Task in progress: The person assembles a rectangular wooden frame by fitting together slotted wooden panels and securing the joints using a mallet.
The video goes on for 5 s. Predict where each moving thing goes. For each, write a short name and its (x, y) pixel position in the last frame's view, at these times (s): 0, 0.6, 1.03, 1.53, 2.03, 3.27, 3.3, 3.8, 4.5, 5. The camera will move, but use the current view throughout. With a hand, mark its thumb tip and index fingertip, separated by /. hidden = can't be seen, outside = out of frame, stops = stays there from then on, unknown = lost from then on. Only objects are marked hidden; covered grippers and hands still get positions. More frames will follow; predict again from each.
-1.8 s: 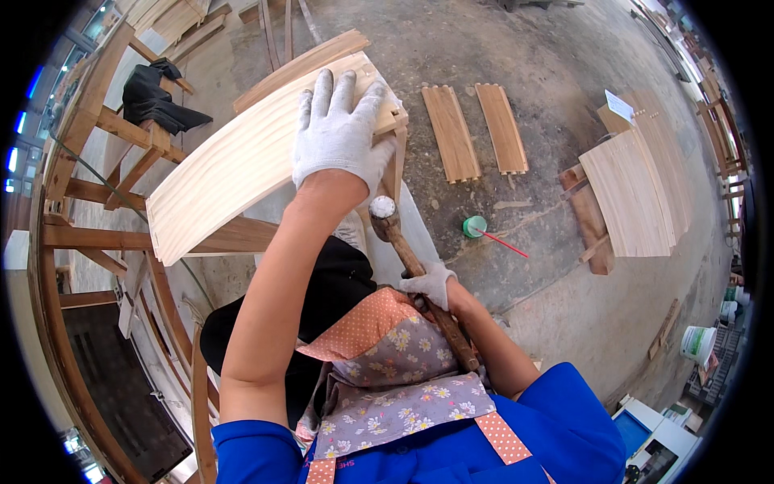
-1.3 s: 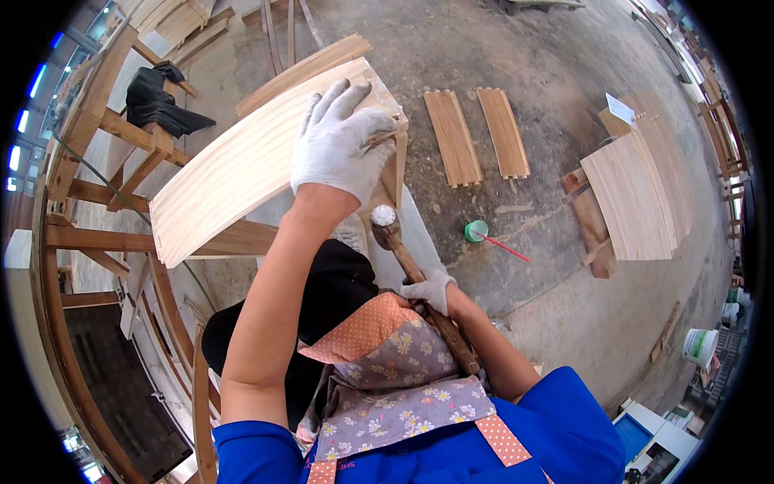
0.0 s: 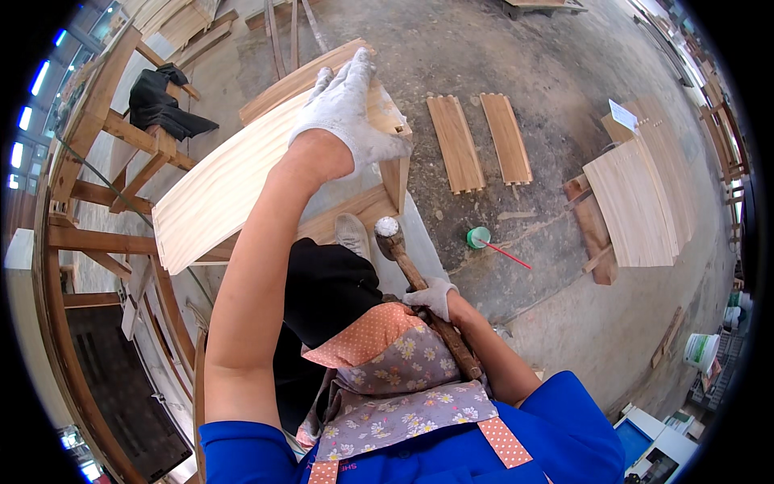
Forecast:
wooden-handled mallet: (414, 277) (417, 278) (430, 277) (463, 46) (450, 86) (285, 255) (287, 255) (285, 243) (308, 267) (289, 257)
rectangular wooden frame: (287, 177) (285, 178) (287, 177) (288, 175) (293, 172) (268, 192) (270, 195) (271, 184) (283, 174) (307, 154)
left hand: (400, 138)/(361, 54) (332, 78)/(347, 62) (336, 86)/(343, 69) (329, 79)/(318, 85) (348, 84)/(343, 84) (176, 224)/(177, 205) (176, 224)/(178, 204) (173, 231)/(179, 206) (214, 235)/(208, 217) (248, 237)/(240, 231)
right hand: (403, 296)/(410, 296) (406, 298)/(412, 302) (434, 312)/(433, 301) (437, 70)/(450, 88) (427, 100)/(444, 114) (251, 254)/(260, 245) (257, 256)/(266, 247) (268, 259)/(275, 245) (304, 290)/(309, 278) (287, 288)/(293, 271)

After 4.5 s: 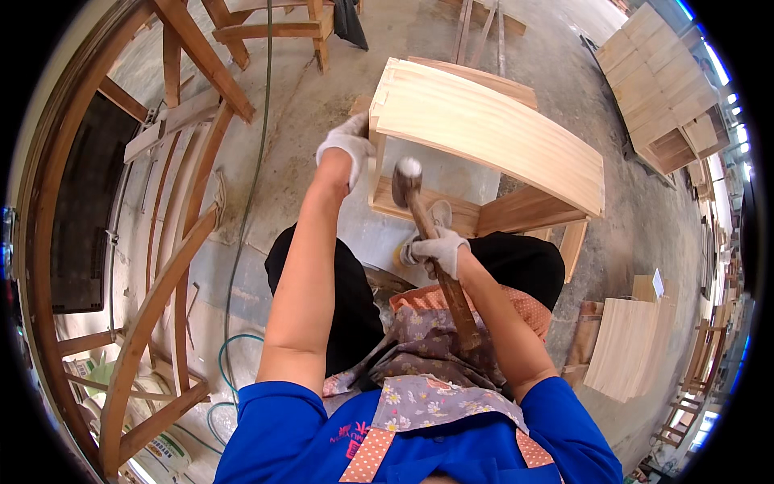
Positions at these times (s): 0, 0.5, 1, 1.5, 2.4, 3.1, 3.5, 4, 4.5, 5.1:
wooden-handled mallet: (427, 232) (442, 216) (434, 246) (433, 213) (589, 327) (588, 353) (592, 349) (549, 316) (509, 263) (495, 275)
rectangular wooden frame: (480, 152) (482, 148) (485, 146) (482, 143) (477, 149) (469, 150) (516, 181) (504, 153) stops
left hand: (375, 139)/(375, 119) (379, 165)/(370, 153) (387, 150)/(376, 146) (387, 154)/(374, 151) (389, 97)/(380, 84) (364, 112)/(349, 91) (533, 193)/(535, 141) (548, 171)/(573, 160) (527, 158)/(553, 131) (528, 157)/(557, 133)
right hand: (411, 248)/(415, 240) (424, 239)/(429, 228) (420, 259)/(424, 257) (419, 232)/(425, 223) (569, 370)/(565, 334) (580, 368)/(570, 354) (579, 368)/(565, 370) (534, 348)/(528, 327) (496, 266)/(496, 265) (482, 278)/(481, 277)

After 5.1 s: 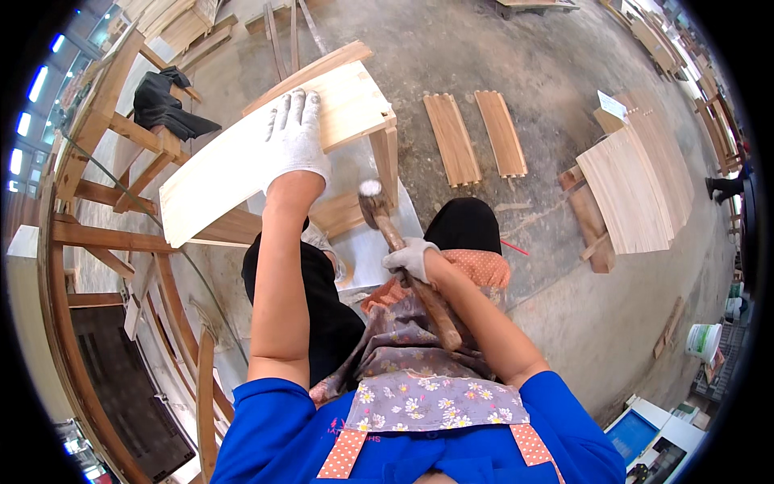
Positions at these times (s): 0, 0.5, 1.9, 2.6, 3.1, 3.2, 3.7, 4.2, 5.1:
wooden-handled mallet: (397, 244) (396, 227) (467, 158) (450, 112) (431, 110) (436, 90) (439, 105) (438, 79) (425, 102)
left hand: (303, 142)/(310, 95) (309, 143)/(311, 96) (338, 138)/(324, 95) (337, 134)/(325, 94) stops
right hand: (382, 259)/(387, 255) (387, 258)/(388, 240) (476, 232)/(462, 210) (442, 138)/(454, 140) (423, 130)/(438, 132) (426, 120)/(440, 124) (430, 124)/(445, 122) (423, 108)/(435, 112) (401, 121)/(415, 127)

